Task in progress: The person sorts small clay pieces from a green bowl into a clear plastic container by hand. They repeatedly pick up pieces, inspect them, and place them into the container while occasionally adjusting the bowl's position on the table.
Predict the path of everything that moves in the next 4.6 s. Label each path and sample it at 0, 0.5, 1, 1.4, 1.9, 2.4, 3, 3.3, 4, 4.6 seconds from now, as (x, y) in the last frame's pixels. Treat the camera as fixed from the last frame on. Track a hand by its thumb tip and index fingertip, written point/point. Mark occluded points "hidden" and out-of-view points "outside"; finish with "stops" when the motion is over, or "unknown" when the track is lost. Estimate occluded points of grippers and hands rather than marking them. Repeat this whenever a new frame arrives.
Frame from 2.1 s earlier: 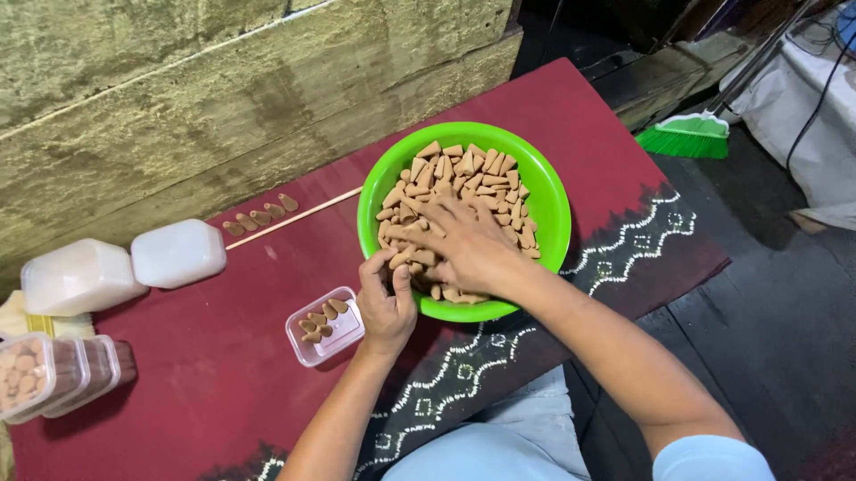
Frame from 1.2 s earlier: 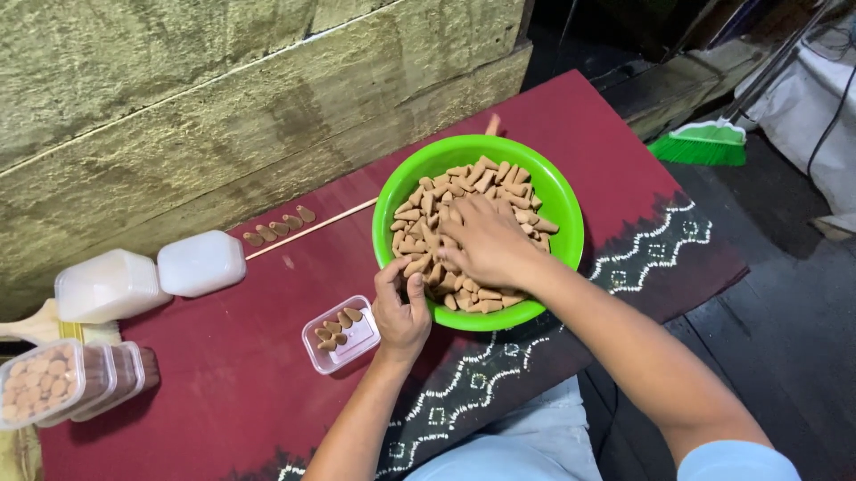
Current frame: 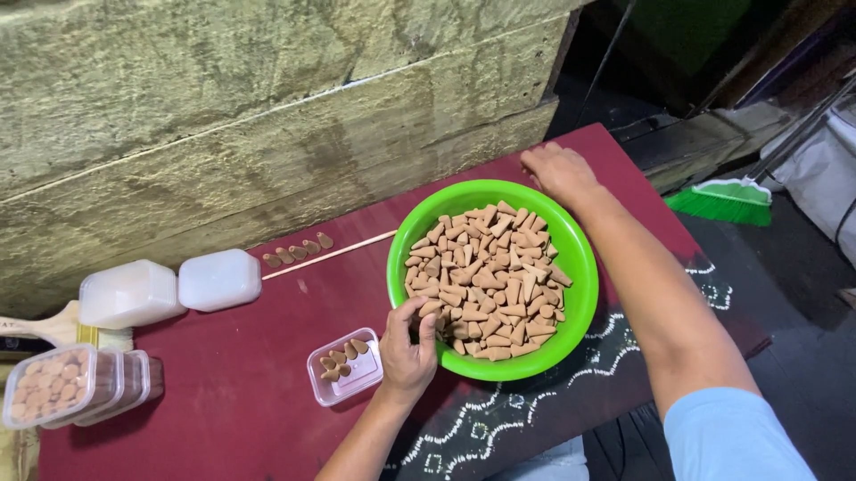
right hand: (530, 177)/(526, 166) (521, 258)/(506, 219) (474, 243)/(464, 211) (498, 306)/(506, 262) (496, 278)/(482, 247) (448, 331)/(421, 303) (512, 264)/(509, 230) (480, 316)/(482, 269) (484, 268)/(473, 246) (546, 284)/(545, 276)

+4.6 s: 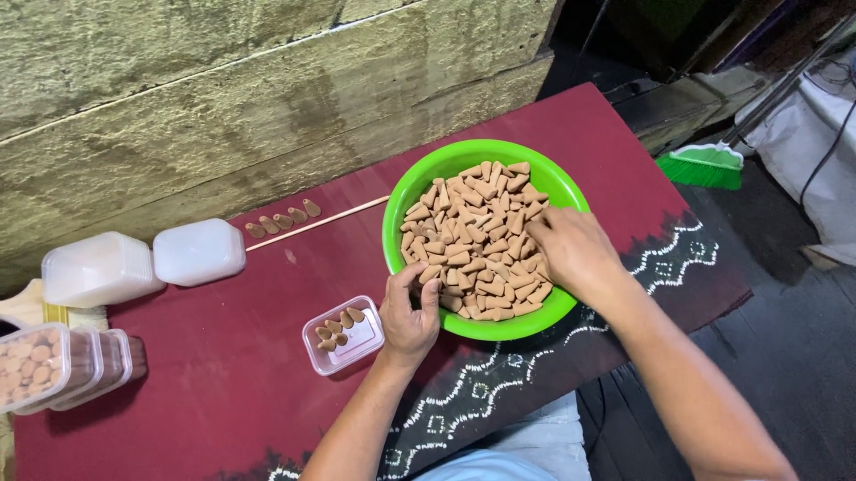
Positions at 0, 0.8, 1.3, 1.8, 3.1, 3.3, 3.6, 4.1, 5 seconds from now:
tan clay cone: (429, 273) (409, 216) (428, 201) (420, 187) (431, 188) (433, 189) (434, 190) (426, 184) (415, 178)
tan clay cone: hidden hidden hidden (461, 171) (442, 187) (443, 189) (444, 191) (451, 183) hidden
left hand: (432, 281)/(422, 265) (404, 224)/(408, 201) (429, 210)/(431, 206) (424, 190)/(422, 176) (420, 193)/(428, 173) (426, 192)/(434, 171) (428, 192)/(437, 172) (426, 193)/(430, 168) (416, 185)/(418, 165)
right hand: (536, 246)/(534, 239) (504, 258)/(496, 237) (522, 250)/(517, 244) (469, 169)/(447, 141) (439, 199)/(427, 160) (439, 204)/(432, 162) (441, 204)/(434, 161) (446, 202)/(442, 160) (490, 230)/(468, 220)

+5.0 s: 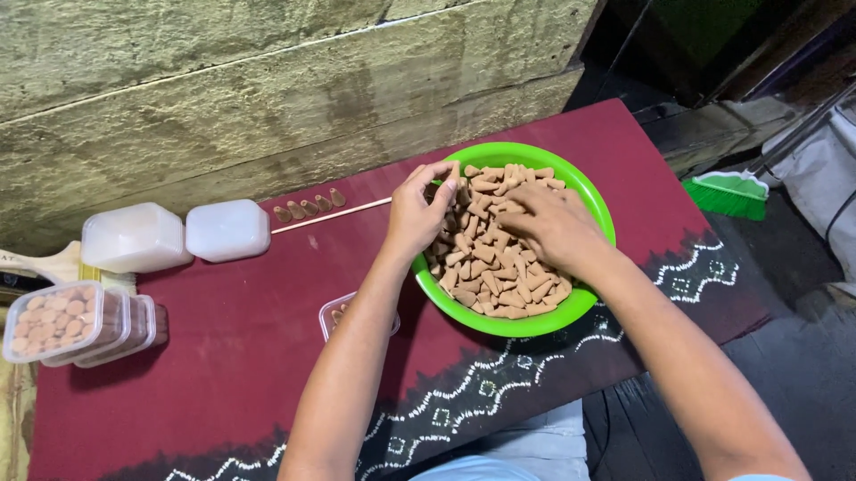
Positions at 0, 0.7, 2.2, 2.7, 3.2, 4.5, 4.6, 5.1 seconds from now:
tan clay cone: (453, 172) (454, 172) (454, 171) (447, 167) (451, 165) (433, 161) (434, 163) (441, 165)
left hand: (454, 179)/(457, 161) (454, 178)/(458, 159) (454, 178)/(455, 160) (444, 176)/(448, 158) (448, 173)/(452, 156) (432, 170)/(432, 153) (433, 169)/(433, 151) (441, 172)/(442, 155)
right hand: (518, 231)/(497, 219) (505, 279)/(501, 272) (506, 209)/(494, 190) (503, 268)/(492, 252) (477, 240)/(463, 238) (493, 227)/(495, 198) (481, 255)/(479, 222) (498, 254)/(482, 246)

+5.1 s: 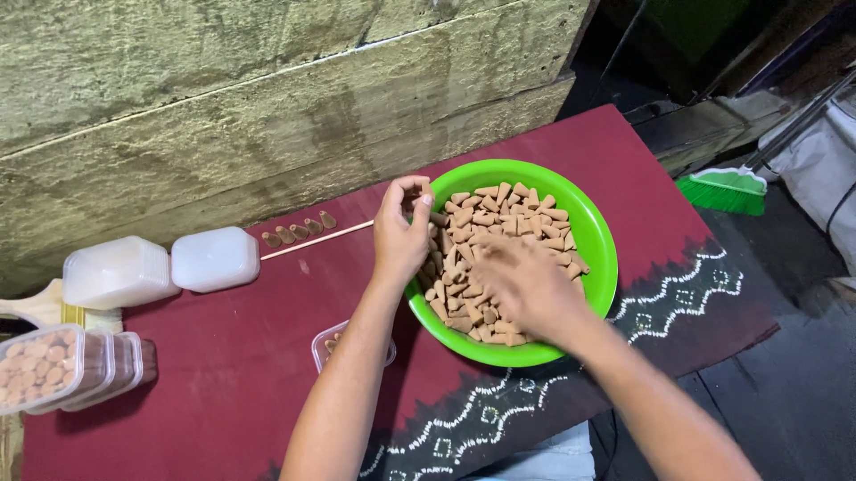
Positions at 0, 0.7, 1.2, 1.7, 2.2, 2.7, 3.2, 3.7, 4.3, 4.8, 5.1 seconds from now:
tan clay cone: (425, 190) (448, 192) (451, 193) (457, 199) (459, 201) (450, 190) (340, 247) (312, 306) (340, 329) hidden hidden
left hand: (426, 196)/(426, 179) (446, 200)/(445, 175) (447, 201)/(446, 179) (453, 204)/(456, 186) (452, 205)/(458, 185) (449, 205)/(447, 180) (336, 243)/(340, 233) (302, 304)/(306, 288) (342, 319)/(330, 319) (360, 333)/(348, 332) (361, 332)/(348, 321)
right hand: (488, 279)/(472, 271) (476, 194)/(469, 161) (462, 214)/(463, 163) (462, 214)/(459, 173) (463, 215)/(458, 175) (480, 195)/(478, 154) (482, 214)/(462, 191) (490, 214)/(468, 191) stops

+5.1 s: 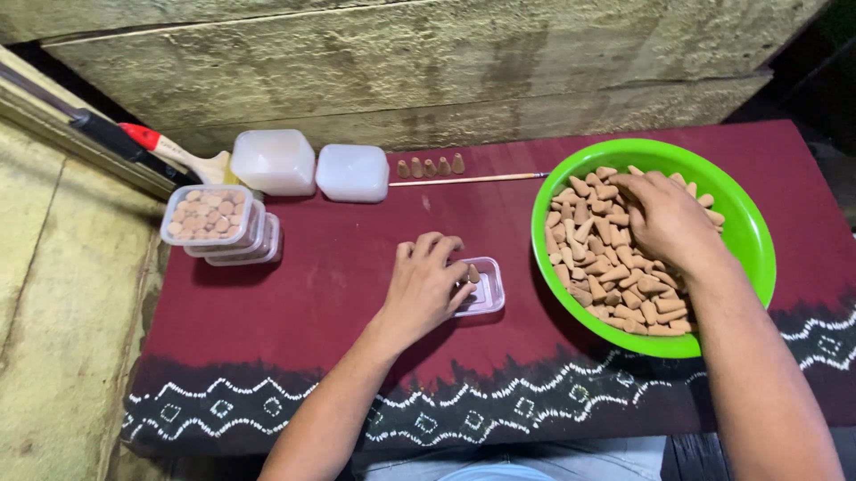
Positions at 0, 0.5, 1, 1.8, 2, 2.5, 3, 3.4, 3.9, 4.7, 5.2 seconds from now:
tan clay cone: hidden hidden hidden hidden hidden hidden (651, 271) (573, 282) (528, 255) (533, 256) (586, 247)
left hand: (472, 287)/(462, 273) (470, 292)/(466, 280) (462, 283)/(463, 279) (466, 290)/(469, 278) (466, 290)/(469, 280) (463, 270)/(447, 277) (538, 307)/(538, 305) (576, 295)/(576, 272) (529, 266)/(516, 244) (530, 268)/(537, 241) (589, 256)/(593, 242)
right hand: (634, 211)/(612, 181) (637, 212)/(613, 183) (637, 212)/(617, 182) (634, 213)/(615, 180) (635, 212)/(616, 181) (642, 201)/(626, 177) (641, 283)/(636, 266) (593, 283)/(585, 261) (538, 250)/(533, 230) (530, 229)/(532, 216) (645, 278)/(642, 252)

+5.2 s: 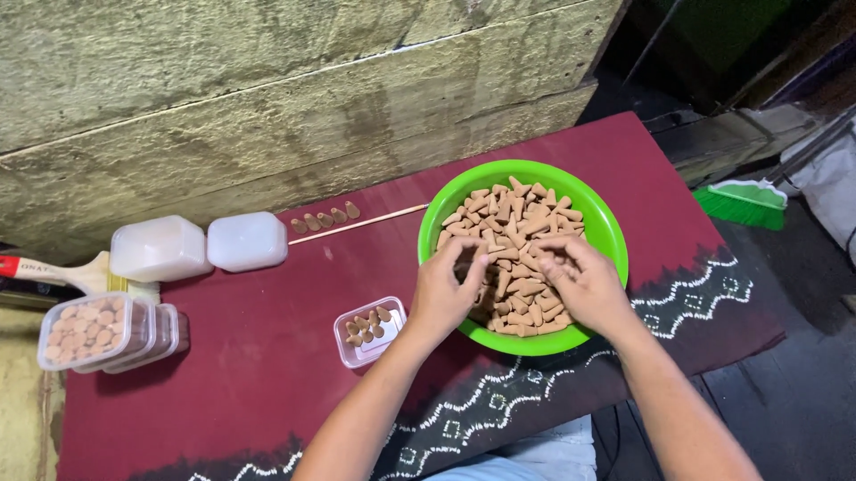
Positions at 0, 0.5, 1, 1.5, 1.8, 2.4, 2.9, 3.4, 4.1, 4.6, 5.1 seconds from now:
tan clay cone: (481, 250) (529, 245) (534, 253) (536, 252) (535, 255) (444, 245) (382, 304) hidden hidden hidden hidden
tan clay cone: (546, 257) (551, 256) (544, 258) (545, 256) (545, 258) (565, 246) (568, 240) (564, 239) (564, 240) (559, 246) (559, 244)
left hand: (485, 258)/(487, 243) (524, 254)/(528, 238) (529, 256)/(536, 242) (527, 254)/(537, 243) (529, 259)/(536, 245) (433, 234)/(437, 226) (370, 294)/(373, 291) (397, 307)/(395, 310) (387, 304)/(382, 302) (398, 316)/(391, 308) (396, 316)/(383, 307)
right hand: (543, 264)/(536, 241) (560, 261)/(553, 237) (541, 280)/(545, 237) (538, 278)/(543, 232) (541, 276)/(542, 234) (562, 265)/(565, 221) (567, 257)/(568, 221) (562, 259)/(562, 222) (561, 260)/(562, 222) (556, 265)/(556, 226) (555, 265)/(556, 226)

